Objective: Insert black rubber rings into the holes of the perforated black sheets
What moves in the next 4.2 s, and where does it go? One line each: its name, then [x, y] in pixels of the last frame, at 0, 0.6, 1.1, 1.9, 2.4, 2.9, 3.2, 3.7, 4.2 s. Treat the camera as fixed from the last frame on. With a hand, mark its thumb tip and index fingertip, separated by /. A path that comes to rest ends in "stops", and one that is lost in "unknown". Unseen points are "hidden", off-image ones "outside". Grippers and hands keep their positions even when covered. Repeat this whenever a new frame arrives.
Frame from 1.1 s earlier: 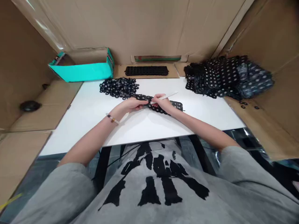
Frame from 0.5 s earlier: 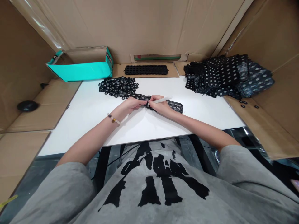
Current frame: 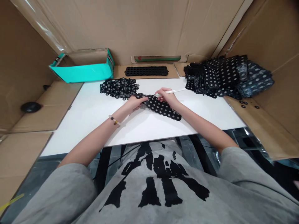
perforated black rubber sheet: [156, 105] [155, 104] [154, 105] [152, 104] stops
thin white pen-like tool: [171, 91] [168, 93] [166, 96] [164, 99] [164, 98] [161, 102] [163, 99] [170, 95] [165, 98]
left hand: [148, 99]/[141, 101] [153, 106]/[150, 101] [148, 101]/[142, 102] [148, 101]/[143, 103] [148, 106]/[142, 104] [148, 105]/[143, 103] [148, 98]/[144, 102] [150, 102]/[149, 100] [149, 101]/[146, 99]
right hand: [156, 92]/[157, 95] [153, 92]/[156, 95] [153, 97]/[155, 99] [152, 99]/[153, 102] [152, 100]/[154, 103] [149, 102]/[151, 106] [150, 101]/[152, 104] [157, 94]/[161, 97] [153, 99]/[156, 102]

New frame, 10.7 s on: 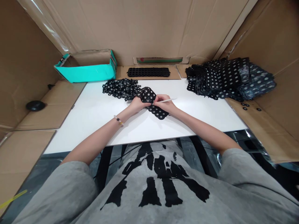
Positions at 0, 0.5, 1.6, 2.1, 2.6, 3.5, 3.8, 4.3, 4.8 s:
thin white pen-like tool: [165, 101] [166, 100] [162, 105] [163, 104] [162, 106] [168, 99] [168, 99] [165, 102] [161, 107]

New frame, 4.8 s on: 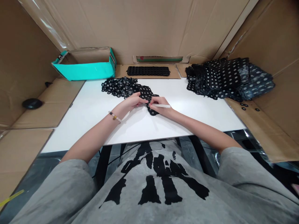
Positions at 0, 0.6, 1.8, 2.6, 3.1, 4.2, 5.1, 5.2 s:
thin white pen-like tool: [160, 106] [164, 102] [160, 105] [168, 95] [166, 96] [162, 103] [162, 106] [163, 105]
left hand: [148, 103]/[142, 98] [152, 102]/[147, 96] [150, 102]/[143, 99] [148, 93]/[144, 92] [149, 95]/[146, 92] [150, 100]/[145, 98] [149, 100]/[143, 99] [149, 99]/[142, 99]
right hand: [150, 106]/[152, 107] [150, 107]/[153, 107] [150, 105]/[152, 106] [153, 95]/[154, 94] [151, 98]/[153, 97] [149, 104]/[152, 104] [150, 105]/[151, 106] [151, 104]/[151, 106]

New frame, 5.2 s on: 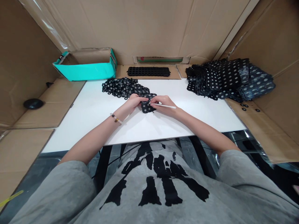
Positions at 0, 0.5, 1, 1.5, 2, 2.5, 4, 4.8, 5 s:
thin white pen-like tool: [163, 106] [162, 108] [159, 111] [156, 111] [159, 109] [160, 111] [161, 109] [160, 111] [158, 112]
left hand: [150, 100]/[143, 100] [149, 100]/[144, 100] [150, 101]/[146, 100] [151, 102]/[147, 100] [147, 105]/[142, 103] [150, 104]/[144, 103] [148, 107]/[147, 100] [150, 104]/[146, 99] [150, 103]/[147, 99]

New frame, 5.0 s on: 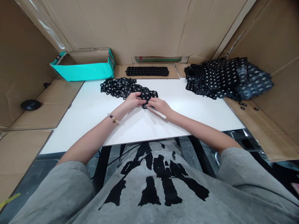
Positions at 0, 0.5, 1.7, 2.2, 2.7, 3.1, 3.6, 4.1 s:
thin white pen-like tool: [157, 112] [154, 112] [166, 95] [165, 98] [160, 107] [157, 110] [166, 97] [163, 101]
left hand: [149, 103]/[146, 99] [148, 104]/[145, 100] [149, 95]/[145, 97] [149, 99]/[145, 101] [147, 101]/[143, 101] [148, 101]/[142, 101] [149, 103]/[145, 100] [148, 104]/[141, 103]
right hand: [147, 106]/[148, 108] [146, 106]/[147, 108] [152, 97]/[155, 98] [151, 100]/[153, 102] [149, 105]/[149, 105] [148, 106]/[148, 107] [151, 98]/[154, 100] [150, 103]/[153, 105]

